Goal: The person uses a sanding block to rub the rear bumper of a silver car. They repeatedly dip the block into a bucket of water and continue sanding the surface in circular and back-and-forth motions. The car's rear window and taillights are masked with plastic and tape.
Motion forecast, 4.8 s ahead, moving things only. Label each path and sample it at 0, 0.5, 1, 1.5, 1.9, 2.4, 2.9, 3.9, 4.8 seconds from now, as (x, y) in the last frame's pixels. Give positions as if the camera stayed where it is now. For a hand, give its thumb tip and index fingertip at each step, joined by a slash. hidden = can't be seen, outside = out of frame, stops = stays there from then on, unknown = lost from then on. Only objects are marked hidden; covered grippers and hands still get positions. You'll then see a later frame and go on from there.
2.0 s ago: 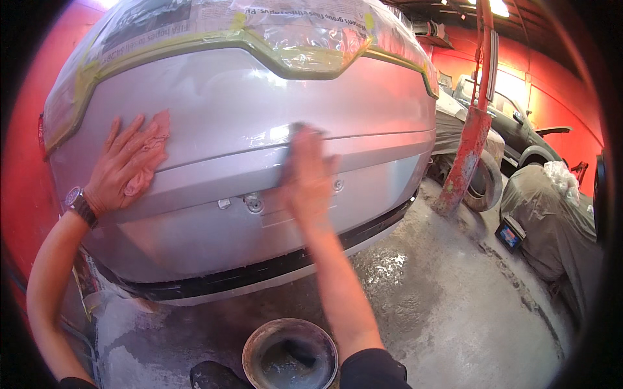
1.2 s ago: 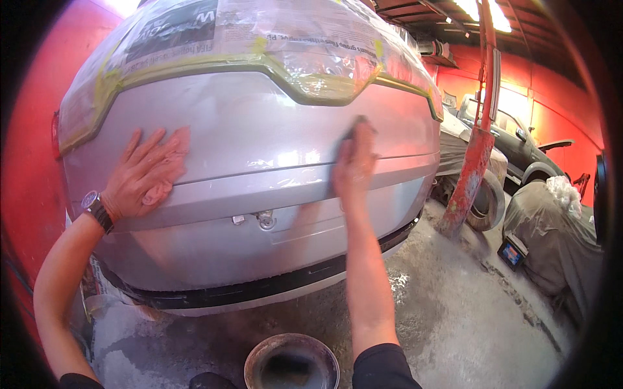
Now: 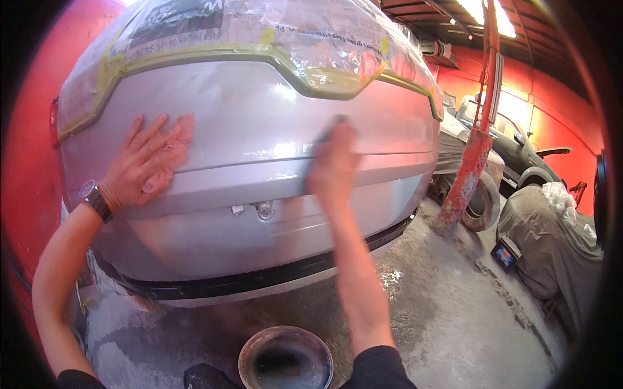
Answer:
dark sandpaper sanding block: (336, 139) (266, 173) (366, 155) (349, 150) (317, 148) (250, 156) (243, 163) (272, 148) (307, 136)
pink cloth: (170, 154) (171, 154) (168, 152) (286, 111) (177, 141) (69, 154) (72, 154) (69, 150) (69, 149)
left hand: (159, 169)/(178, 147) (159, 164)/(181, 143) (158, 165)/(179, 138) (285, 129)/(301, 96) (179, 153)/(193, 122) (72, 149)/(65, 134) (72, 147)/(64, 135) stops
right hand: (324, 148)/(340, 122) (249, 198)/(258, 164) (349, 158)/(368, 138) (340, 161)/(349, 140) (319, 168)/(321, 144) (253, 181)/(238, 156) (249, 187)/(239, 165) (276, 176)/(263, 147) (287, 177)/(283, 131)

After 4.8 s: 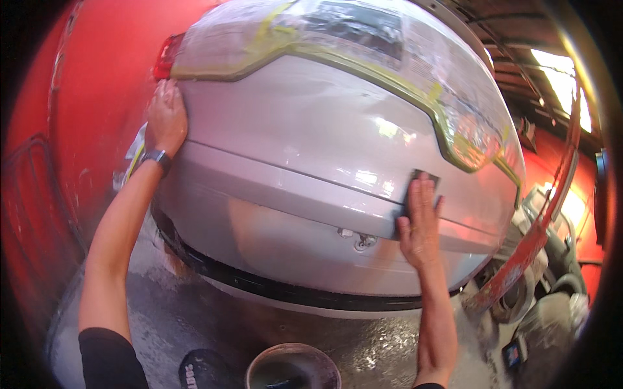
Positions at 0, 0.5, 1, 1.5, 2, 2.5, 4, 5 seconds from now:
dark sandpaper sanding block: (421, 189) (374, 194) (432, 183) (387, 147) (288, 126) (311, 104) (383, 182) (416, 169)
right hand: (388, 217)/(404, 177) (357, 221)/(363, 188) (407, 192)/(432, 171) (352, 163)/(387, 135) (275, 161)/(275, 121) (303, 142)/(310, 101) (371, 212)/(366, 182) (392, 180)/(416, 159)

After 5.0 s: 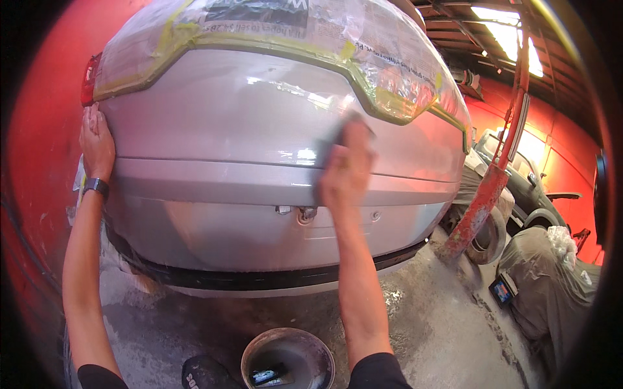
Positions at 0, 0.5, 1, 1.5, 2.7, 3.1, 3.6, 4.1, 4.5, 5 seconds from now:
dark sandpaper sanding block: (352, 133) (332, 99) (234, 83) (246, 78) (286, 83) (389, 169) (394, 269) (391, 260) (343, 163) (347, 145)
pink cloth: (104, 113) (105, 114) (106, 114) (98, 121) (105, 115) (108, 113) (167, 86) (348, 93) (335, 95) (189, 99)
right hand: (329, 148)/(351, 123) (296, 114)/(325, 92) (220, 114)/(228, 76) (238, 106)/(241, 73) (256, 105)/(272, 73) (382, 182)/(388, 161) (397, 275)/(394, 264) (392, 271)/(390, 254) (362, 182)/(352, 151) (342, 175)/(355, 135)

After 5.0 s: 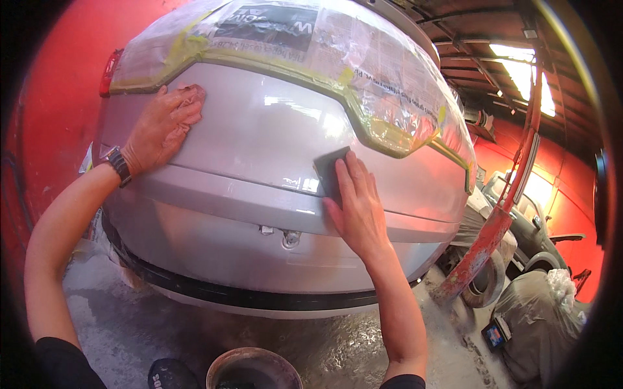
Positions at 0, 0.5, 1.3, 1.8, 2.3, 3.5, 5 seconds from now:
dark sandpaper sanding block: (335, 171) (350, 164) (355, 156) (352, 153) (350, 149) (262, 120) (273, 106)
pink cloth: (187, 109) (189, 112) (189, 113) (189, 113) (189, 113) (187, 112) (164, 117)
left hand: (176, 124)/(197, 103) (179, 126)/(199, 107) (179, 127)/(197, 111) (180, 128)/(200, 108) (177, 127)/(197, 109) (182, 129)/(200, 110) (161, 131)/(173, 108)
right hand: (327, 201)/(343, 162) (349, 181)/(348, 152) (353, 167)/(351, 143) (348, 160)/(348, 135) (347, 150)/(344, 127) (255, 125)/(249, 101) (252, 106)/(252, 87)

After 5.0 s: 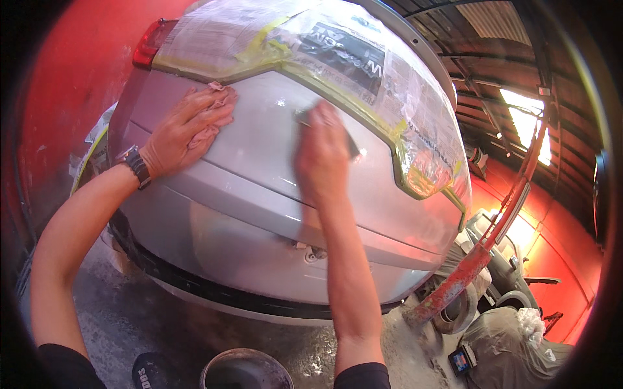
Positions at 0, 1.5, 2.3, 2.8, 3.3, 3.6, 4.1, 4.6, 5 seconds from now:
dark sandpaper sanding block: (329, 134) (327, 151) (345, 182) (272, 176) (262, 190) (353, 226) (368, 188) (379, 194) (378, 181)
pink cloth: (214, 113) (210, 114) (209, 115) (206, 116) (201, 117) (206, 116) (199, 119) (199, 117) (205, 116)
left hand: (206, 127)/(229, 108) (204, 125)/(226, 105) (204, 122)/(227, 103) (203, 123)/(226, 102) (201, 118)/(224, 97) (202, 122)/(224, 100) (197, 122)/(217, 98) (197, 123)/(218, 101) (201, 125)/(221, 103)
right hand: (309, 128)/(314, 110) (307, 146)/(317, 123) (327, 177)/(342, 157) (248, 183)/(254, 155) (254, 203)/(259, 174) (340, 221)/(353, 205) (352, 184)/(363, 167) (372, 198)/(379, 181) (368, 183)/(376, 167)

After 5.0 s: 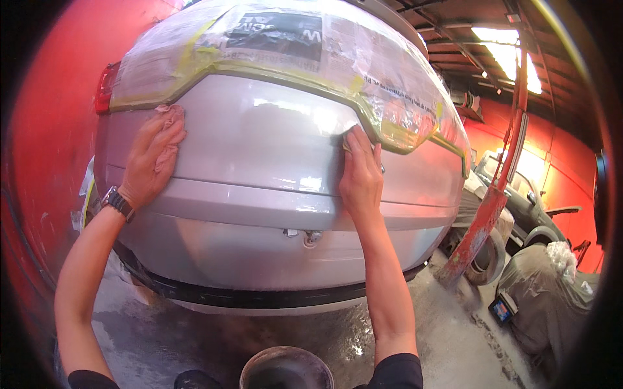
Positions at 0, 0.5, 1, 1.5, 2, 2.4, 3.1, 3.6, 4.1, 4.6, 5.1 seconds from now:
dark sandpaper sanding block: (355, 147) (254, 123) (305, 114) (335, 124) (268, 103) (300, 114) (313, 132) (250, 130) (287, 158) (349, 198) (370, 217)
right hand: (346, 152)/(350, 134) (244, 127)/(239, 108) (293, 118)/(288, 102) (326, 128)/(321, 113) (257, 113)/(253, 96) (285, 121)/(282, 103) (292, 131)/(298, 108) (238, 140)/(233, 117) (273, 168)/(265, 147) (338, 198)/(338, 178) (352, 213)/(362, 195)

